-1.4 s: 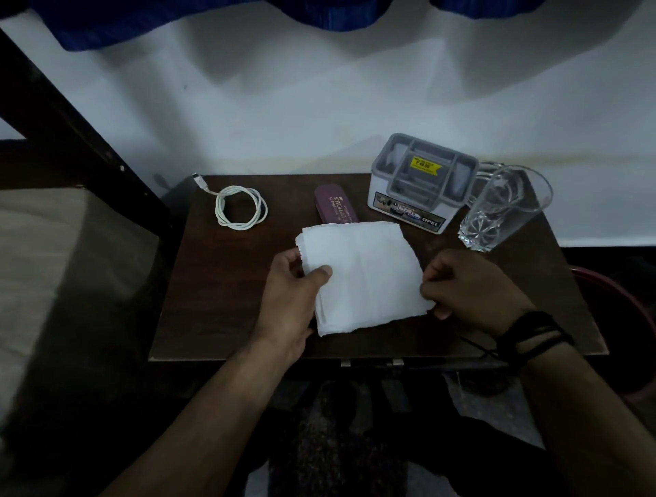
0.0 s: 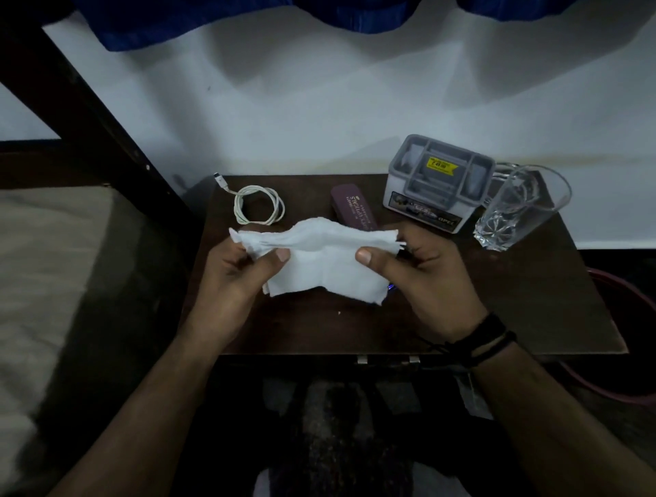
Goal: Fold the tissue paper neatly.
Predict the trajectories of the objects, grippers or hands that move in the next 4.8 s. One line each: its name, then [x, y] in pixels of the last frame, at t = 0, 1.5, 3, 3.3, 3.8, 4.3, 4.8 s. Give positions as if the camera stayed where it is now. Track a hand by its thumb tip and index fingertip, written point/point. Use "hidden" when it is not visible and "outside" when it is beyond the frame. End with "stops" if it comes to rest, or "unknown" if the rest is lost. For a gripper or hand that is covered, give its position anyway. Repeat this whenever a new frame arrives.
white tissue paper: [322, 261] [306, 251] [305, 238] [303, 250] [305, 251] [303, 247] [300, 241]
left hand: [284, 250]/[292, 232] [276, 252]/[279, 237] [271, 244]/[275, 220] [275, 242]/[262, 213] [283, 255]/[281, 239] [286, 256]/[281, 230] [278, 246]/[278, 235]
right hand: [365, 255]/[362, 239] [335, 252]/[353, 253] [339, 253]/[340, 242] [333, 246]/[350, 262] [332, 247]/[340, 244] [328, 253]/[345, 252] [331, 246]/[343, 256]

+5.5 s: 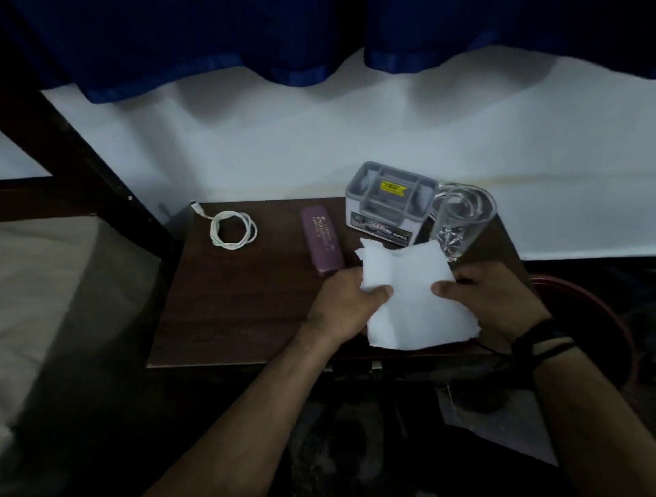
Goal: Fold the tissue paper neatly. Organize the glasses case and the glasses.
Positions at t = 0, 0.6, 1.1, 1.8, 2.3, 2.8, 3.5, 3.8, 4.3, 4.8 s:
white tissue paper: [415, 295] [435, 301] [447, 300] stops
purple glasses case: [322, 240] [322, 240] [321, 232] [324, 217] [328, 229] [316, 236] [361, 207] [366, 209] [336, 228] [329, 224]
blue-framed glasses: [315, 292] [315, 292] [315, 292] [315, 292] [315, 292] [315, 292] [343, 283] [262, 237] [319, 217] [328, 226]
left hand: [389, 287]/[384, 282] [387, 287]/[379, 280] [351, 250]/[326, 236] [305, 247]/[304, 221] [317, 242]/[313, 225] [275, 211]/[279, 207] [346, 300]/[341, 276] [264, 241]/[255, 249] [318, 218]/[316, 214] [334, 224]/[330, 215]
right hand: [432, 286]/[445, 301] [451, 279]/[458, 276] [372, 255]/[376, 251] [333, 221]/[330, 218] [319, 233]/[320, 225] [326, 230]/[321, 228] [381, 206]/[381, 220] [388, 211]/[378, 211] [344, 231]/[317, 218] [346, 236]/[321, 219]

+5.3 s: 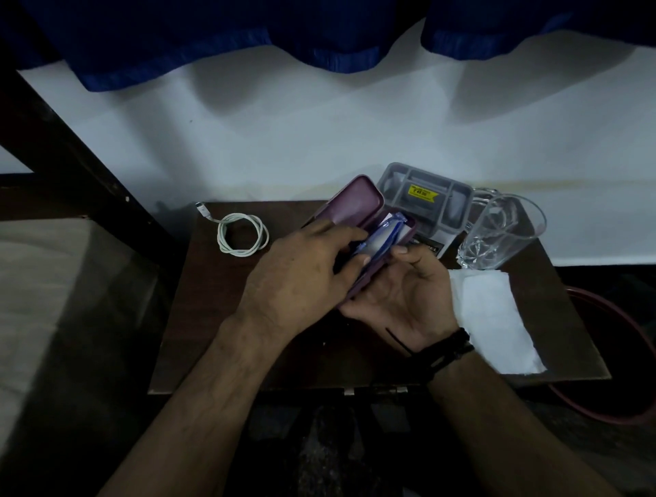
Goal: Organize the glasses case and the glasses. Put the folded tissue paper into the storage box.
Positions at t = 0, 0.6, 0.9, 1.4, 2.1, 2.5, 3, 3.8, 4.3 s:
purple glasses case: [361, 236] [358, 240] [367, 241] [355, 247] [331, 248] [326, 238] stops
left hand: [369, 253]/[367, 227] [335, 218]/[320, 190] [358, 245]/[353, 226] [353, 268]/[352, 217] [333, 285]/[338, 254] [330, 283]/[337, 255] [438, 330]/[405, 305] [483, 350]/[466, 310] [482, 352]/[466, 312]
right hand: [383, 252]/[354, 231] [385, 253]/[347, 224] [373, 237]/[351, 231] [356, 240]/[345, 241] [336, 258]/[334, 253] [345, 266]/[347, 250] [491, 315]/[504, 306] [487, 327]/[505, 318] [488, 327]/[506, 316]

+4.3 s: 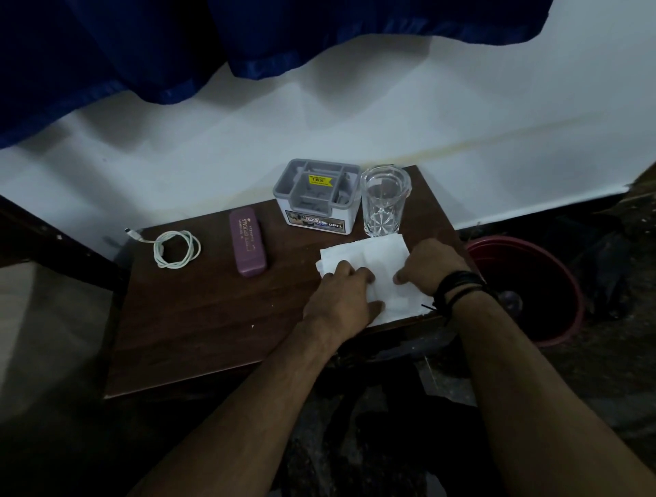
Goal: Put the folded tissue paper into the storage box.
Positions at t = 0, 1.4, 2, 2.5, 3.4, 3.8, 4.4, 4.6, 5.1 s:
white tissue paper: [376, 277] [312, 280] [246, 256] [251, 268] [255, 245] [255, 237] [257, 250] [253, 266] [259, 262]
left hand: [384, 303]/[372, 273] [293, 261]/[292, 253] [240, 268]/[245, 260] [229, 272]/[237, 265] [243, 240]/[240, 222] [270, 243]/[273, 233] [270, 253]/[276, 241] [269, 260]/[272, 248] [258, 238]/[265, 229]
right hand: [392, 282]/[411, 270] [331, 268]/[324, 256] [291, 264]/[286, 253] [319, 257]/[301, 252] [288, 243]/[288, 239] [279, 245]/[275, 228] [289, 253]/[279, 237] [290, 256]/[278, 250] [288, 258]/[287, 232]

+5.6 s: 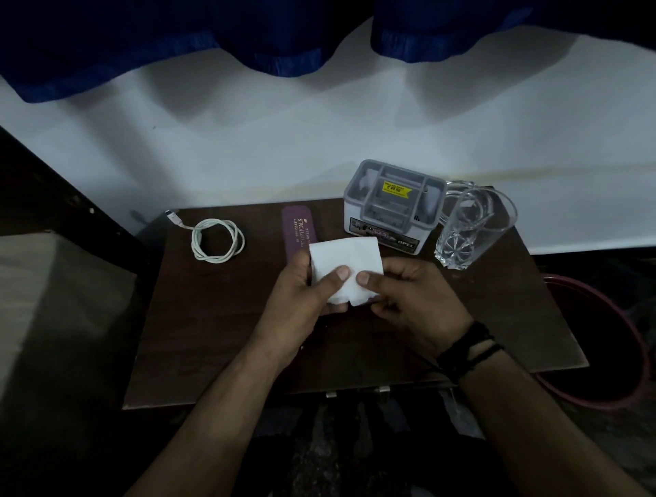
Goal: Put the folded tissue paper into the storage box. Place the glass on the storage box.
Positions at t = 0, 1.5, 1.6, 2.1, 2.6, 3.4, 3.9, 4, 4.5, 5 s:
white tissue paper: [346, 271] [411, 181] [417, 168] [417, 166] [418, 173] [416, 178] [418, 173] [418, 173] [418, 173] hidden
clear drinking glass: [474, 229] [474, 229] [474, 229] [474, 229] [474, 229] [474, 229] [475, 223] [477, 223] [469, 224] [492, 182]
left hand: [342, 270]/[338, 250] [391, 171]/[408, 161] [406, 152]/[416, 145] [412, 152]/[417, 151] [413, 173]/[414, 174] [404, 176]/[407, 165] [495, 240]/[490, 198] [504, 250]/[491, 203] [495, 252]/[483, 181] [539, 190]/[515, 118]
right hand: [359, 276]/[353, 274] [397, 249]/[395, 241] [397, 255]/[394, 249] [403, 262]/[401, 257] [400, 260]/[395, 257] [403, 260]/[397, 256] [474, 256]/[473, 255] [481, 259]/[481, 259] [475, 248]/[487, 253] [487, 242]/[499, 235]

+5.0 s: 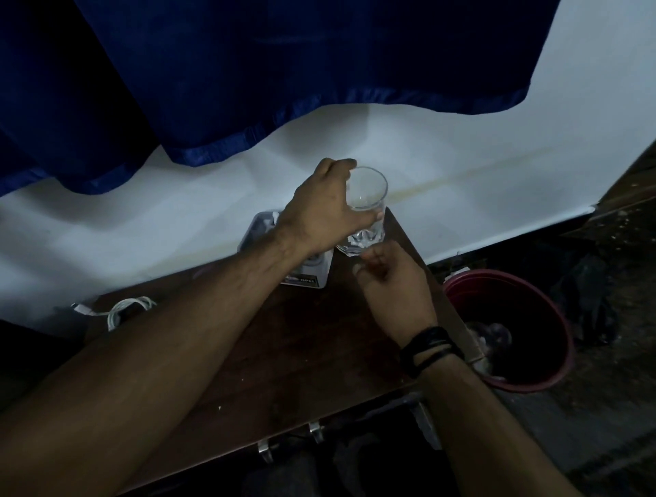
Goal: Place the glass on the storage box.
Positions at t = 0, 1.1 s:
left hand: [383, 213]/[353, 158] [363, 228]/[330, 177]
right hand: [356, 267]/[363, 259] [349, 258]/[351, 251]

